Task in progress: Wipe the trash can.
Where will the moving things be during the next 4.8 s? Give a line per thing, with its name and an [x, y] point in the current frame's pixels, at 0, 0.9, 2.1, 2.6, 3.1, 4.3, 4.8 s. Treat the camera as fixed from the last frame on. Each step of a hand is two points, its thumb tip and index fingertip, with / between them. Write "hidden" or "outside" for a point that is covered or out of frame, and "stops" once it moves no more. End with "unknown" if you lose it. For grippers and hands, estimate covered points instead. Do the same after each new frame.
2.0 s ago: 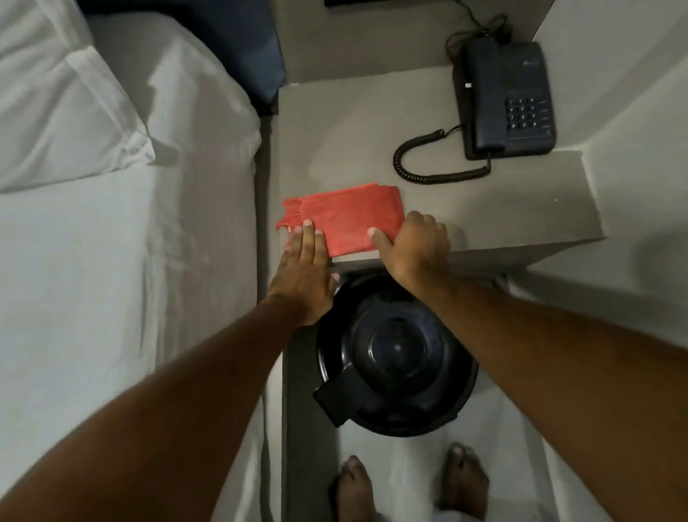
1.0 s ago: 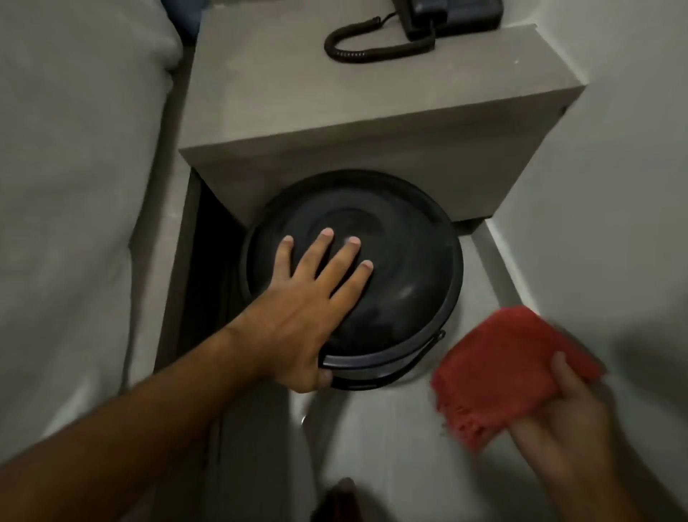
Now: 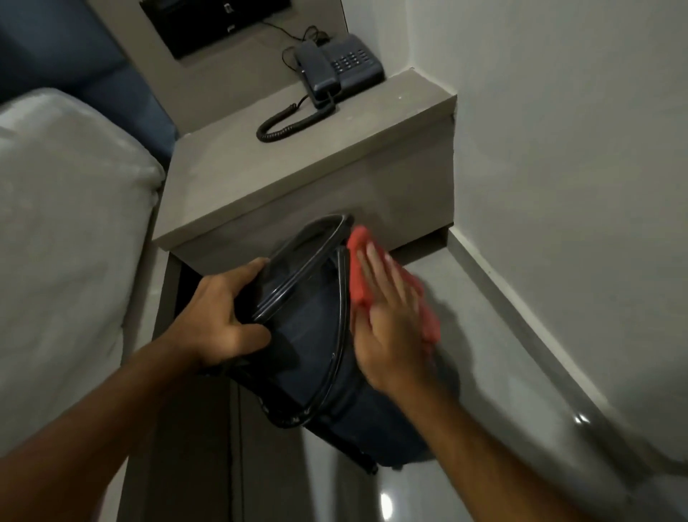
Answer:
red fringed rag: [400, 288] [356, 409] [416, 290] [443, 371] [464, 364] [449, 364] [435, 379]
black lidded trash can: [328, 350] [329, 381] [333, 330] [331, 307] [328, 315] [301, 335] [317, 346]
left hand: [272, 331]/[283, 263] [259, 331]/[264, 332] [315, 333]/[333, 321] [330, 403]/[336, 393] [382, 366]/[354, 272] [223, 417]/[257, 335] [335, 369]/[323, 272]
right hand: [347, 292]/[357, 246] [319, 503]/[283, 465] [388, 279]/[395, 248] [476, 349]/[456, 349] [474, 353]/[481, 342] [482, 355]/[459, 353] [456, 363]/[448, 357]

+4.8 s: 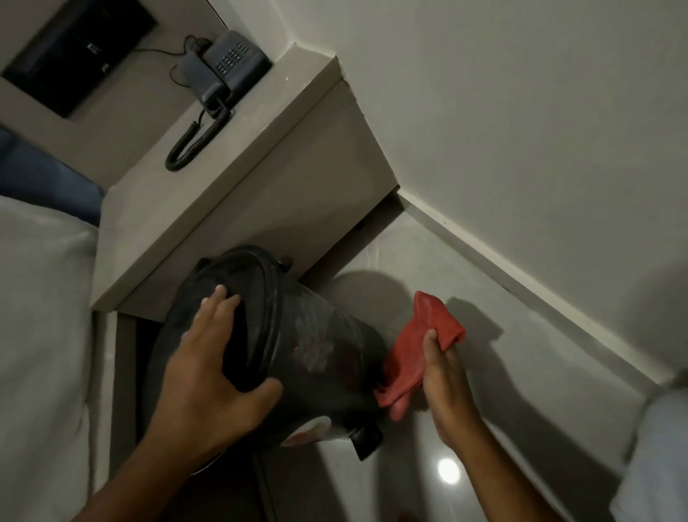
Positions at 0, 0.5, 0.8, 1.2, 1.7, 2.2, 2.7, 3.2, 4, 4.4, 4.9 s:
red fringed rag: [415, 350] [325, 286] [320, 374] [308, 411] [315, 360] [371, 325] [366, 300] [407, 340] [423, 370] [375, 343] [350, 373]
black lidded trash can: [274, 361] [264, 366] [263, 358] [265, 371] [264, 370] [276, 365] [285, 360] [285, 322] [317, 294] [298, 319] [295, 312]
left hand: [281, 383]/[243, 288] [218, 404]/[204, 304] [232, 389]/[216, 290] [231, 399]/[211, 297] [216, 409]/[200, 305] [283, 409]/[273, 320] [324, 421]/[313, 369] [342, 227]/[326, 221] [273, 403]/[266, 304] [285, 340]/[236, 309] [280, 342]/[241, 308]
right hand: [427, 329]/[423, 324] [280, 265]/[279, 274] [265, 414]/[277, 344] [259, 438]/[265, 379] [260, 389]/[262, 337] [335, 314]/[317, 301] [349, 267]/[343, 267] [408, 348]/[396, 333] [423, 334]/[425, 318] [329, 383]/[326, 335] [313, 420]/[286, 395]

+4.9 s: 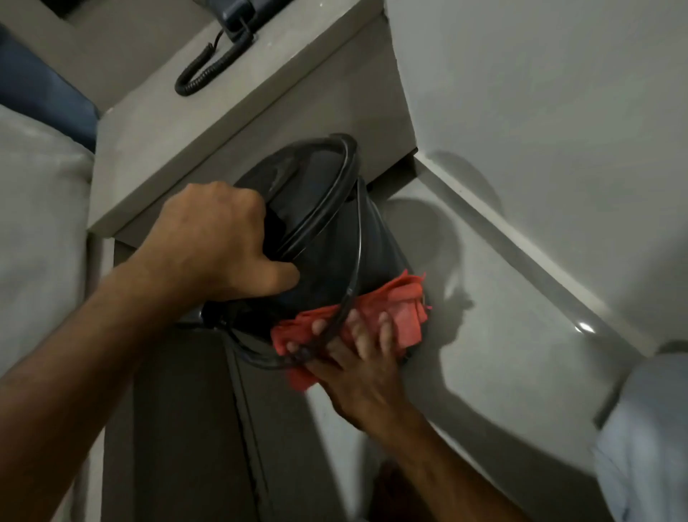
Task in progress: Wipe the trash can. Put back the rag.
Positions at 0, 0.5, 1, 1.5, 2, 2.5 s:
red fringed rag: [355, 323] [392, 249] [423, 87] outside outside [81, 62]
black lidded trash can: [312, 253] [302, 269] [296, 269] [291, 285] stops
left hand: [301, 273]/[259, 240] [275, 306]/[235, 269] [284, 324]/[256, 301] [231, 285]/[227, 301] outside [42, 90]/[41, 73]
right hand: [314, 364]/[291, 337] [376, 234]/[370, 226] outside/[425, 1] outside outside [150, 46]/[142, 14]

